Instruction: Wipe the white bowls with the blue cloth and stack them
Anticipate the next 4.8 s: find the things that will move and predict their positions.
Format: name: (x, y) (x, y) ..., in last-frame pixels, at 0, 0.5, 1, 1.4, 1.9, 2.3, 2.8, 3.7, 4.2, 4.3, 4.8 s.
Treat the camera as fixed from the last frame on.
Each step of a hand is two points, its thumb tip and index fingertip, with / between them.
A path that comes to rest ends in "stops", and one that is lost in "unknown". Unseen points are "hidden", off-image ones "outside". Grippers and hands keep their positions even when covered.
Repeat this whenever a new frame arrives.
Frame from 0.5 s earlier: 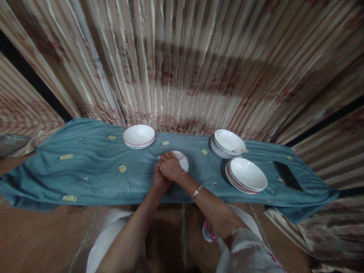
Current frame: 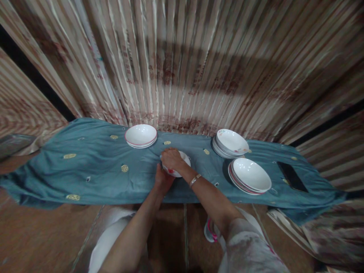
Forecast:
light blue wiping cloth: hidden (168, 151) (180, 149) (187, 154) (189, 162) (186, 170) (178, 176) (167, 164) (184, 153) (183, 153) (180, 154)
right hand: (163, 157)/(163, 158) (170, 149)/(170, 152) (184, 149)/(180, 154) (189, 156)/(184, 154) (188, 168)/(190, 159) (183, 179)/(188, 167) (181, 186)/(178, 173) (164, 172)/(161, 171) (186, 161)/(180, 153) (187, 161)/(181, 153) (185, 161)/(176, 156)

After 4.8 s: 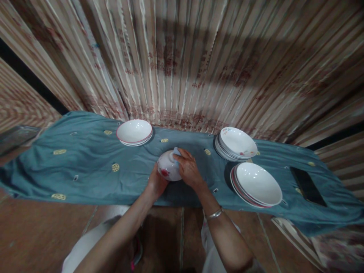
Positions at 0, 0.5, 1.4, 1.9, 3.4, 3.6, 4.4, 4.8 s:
light blue wiping cloth: (176, 155) (175, 160) (181, 161) (178, 163) (165, 171) (163, 168) (172, 156) (180, 156)
right hand: (181, 163)/(171, 156) (181, 168)/(169, 161) (185, 168)/(177, 161) (182, 169)/(172, 166) (166, 172)/(161, 166) (163, 168)/(161, 164) (176, 152)/(172, 155) (186, 154)/(182, 154)

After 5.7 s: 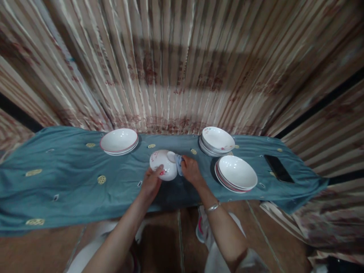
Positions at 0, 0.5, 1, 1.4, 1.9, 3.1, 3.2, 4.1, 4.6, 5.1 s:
white bowl with red flower print: (163, 165) (172, 161) (175, 165) (177, 167) (182, 169) (183, 168) (182, 168) (181, 168) (184, 166) (221, 159)
light blue wiping cloth: (179, 164) (185, 161) (191, 159) (194, 160) (189, 159) (165, 167) (166, 172) (200, 187) (208, 186) (252, 185)
left hand: (165, 164)/(163, 159) (171, 172)/(171, 170) (177, 180)/(181, 178) (177, 183)/(185, 175) (184, 185)/(172, 161) (180, 185)/(171, 168) (179, 184)/(171, 169) (180, 184)/(165, 162) (183, 183)/(169, 158) (222, 178)/(200, 148)
right hand: (184, 161)/(180, 161) (189, 157)/(183, 154) (192, 156)/(187, 154) (192, 154)/(188, 153) (195, 159)/(190, 154) (168, 172)/(161, 173) (170, 178)/(163, 179) (201, 181)/(198, 168) (208, 179)/(201, 165) (254, 176)/(241, 161)

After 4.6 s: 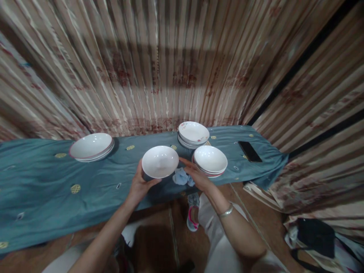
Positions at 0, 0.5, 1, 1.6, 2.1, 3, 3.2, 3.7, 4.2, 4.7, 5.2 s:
white bowl with red flower print: (160, 162) (190, 150) (211, 155) (211, 157) (212, 159) stops
light blue wiping cloth: (183, 177) (217, 169) (236, 172) (234, 173) (249, 184) (118, 160) (115, 157) (112, 156) (138, 165) (162, 192) (170, 188)
white bowl with red rim: (91, 146) (91, 146) (91, 146) (91, 146) (91, 146) (91, 146) (91, 146) (90, 149) (109, 146) (142, 169) (144, 169)
left hand: (161, 178)/(146, 157) (192, 167)/(172, 143) (214, 170)/(199, 148) (213, 171)/(198, 149) (200, 176)/(179, 154) unknown
right hand: (182, 170)/(176, 159) (217, 161)/(208, 149) (234, 165)/(228, 155) (233, 166)/(225, 157) (243, 173)/(231, 159) (113, 152)/(117, 145) (110, 149)/(113, 143) (103, 148)/(102, 143) (130, 156)/(132, 144) (158, 181)/(158, 171) (169, 179)/(169, 169)

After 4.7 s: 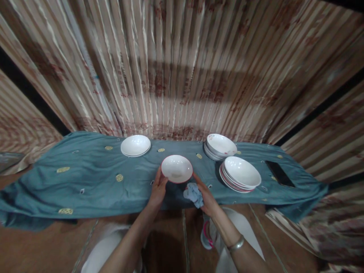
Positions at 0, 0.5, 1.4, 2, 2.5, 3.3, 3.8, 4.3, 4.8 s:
light blue wiping cloth: (193, 194) (200, 192) (183, 171) (171, 170) (173, 161) (184, 170) (178, 175) (173, 169) (175, 167)
left hand: (167, 176)/(162, 165) (168, 175)/(164, 165) (170, 171)/(162, 162) (170, 168)/(165, 161) (174, 170)/(168, 161) stops
right hand: (192, 183)/(189, 174) (200, 183)/(198, 174) (185, 171)/(183, 177) (172, 172)/(167, 167) (176, 159)/(173, 155) (186, 170)/(183, 171) (180, 177)/(175, 176) (175, 172)/(171, 167) (179, 166)/(175, 163)

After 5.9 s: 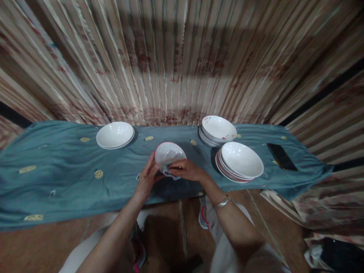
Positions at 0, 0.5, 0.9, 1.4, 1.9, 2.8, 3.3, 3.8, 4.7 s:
light blue wiping cloth: (171, 171) (161, 164) (161, 152) (174, 151) (179, 156) (177, 176) (166, 178) (160, 170) (166, 155)
right hand: (168, 172)/(168, 175) (160, 165)/(156, 161) (162, 152)/(158, 145) (178, 148)/(176, 143) (183, 154)/(181, 154) (177, 176)/(174, 178) (168, 177)/(163, 176) (163, 170)/(156, 165) (166, 160)/(166, 149)

